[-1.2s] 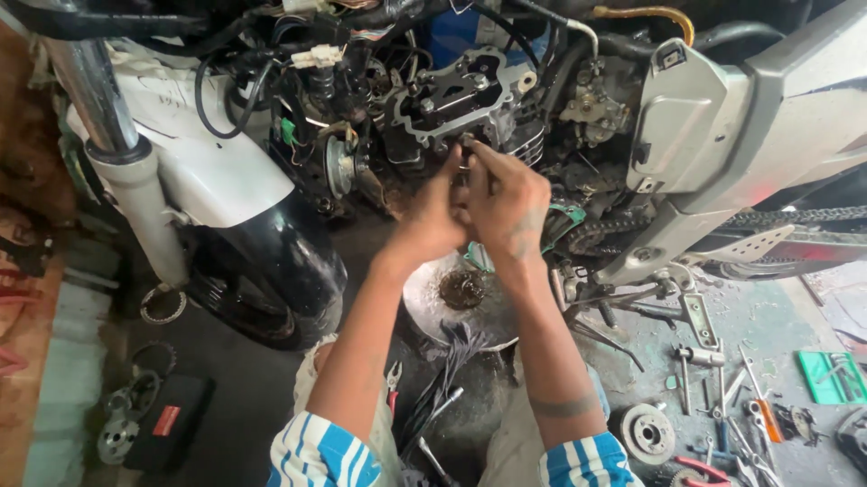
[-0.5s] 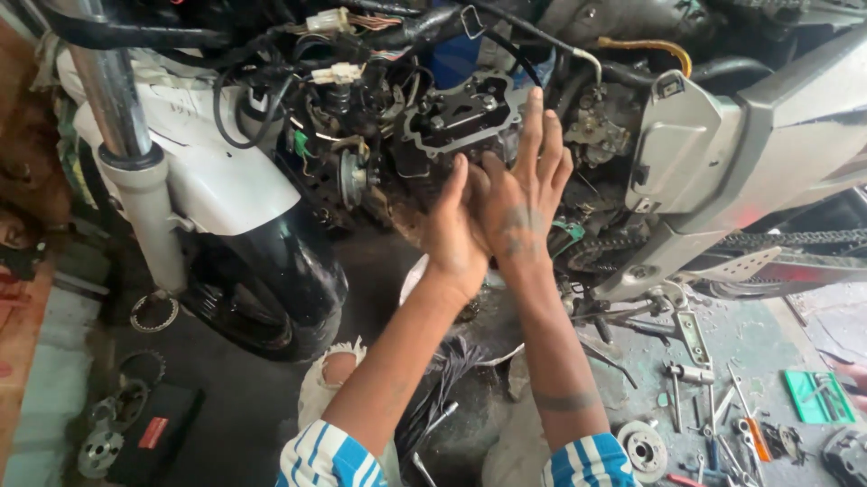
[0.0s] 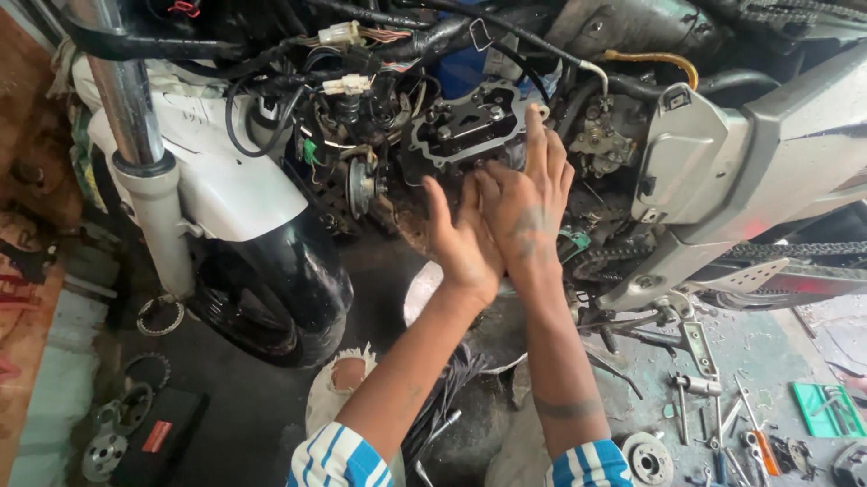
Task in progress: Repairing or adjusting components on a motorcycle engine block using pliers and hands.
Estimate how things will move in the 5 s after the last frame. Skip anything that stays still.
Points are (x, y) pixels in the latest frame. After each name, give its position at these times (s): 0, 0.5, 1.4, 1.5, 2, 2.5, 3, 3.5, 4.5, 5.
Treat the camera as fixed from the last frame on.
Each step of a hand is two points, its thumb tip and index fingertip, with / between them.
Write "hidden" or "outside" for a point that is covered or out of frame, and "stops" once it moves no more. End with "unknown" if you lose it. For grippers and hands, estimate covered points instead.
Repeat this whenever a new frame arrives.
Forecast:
left hand: (422, 184)/(486, 165) (419, 186)/(496, 165) (426, 180)/(494, 165) (426, 180)/(498, 164) (426, 182)/(497, 167) (433, 177)/(500, 165) (469, 179)/(474, 163) (466, 178)/(488, 170) (463, 169)/(498, 164) (462, 171)/(497, 169)

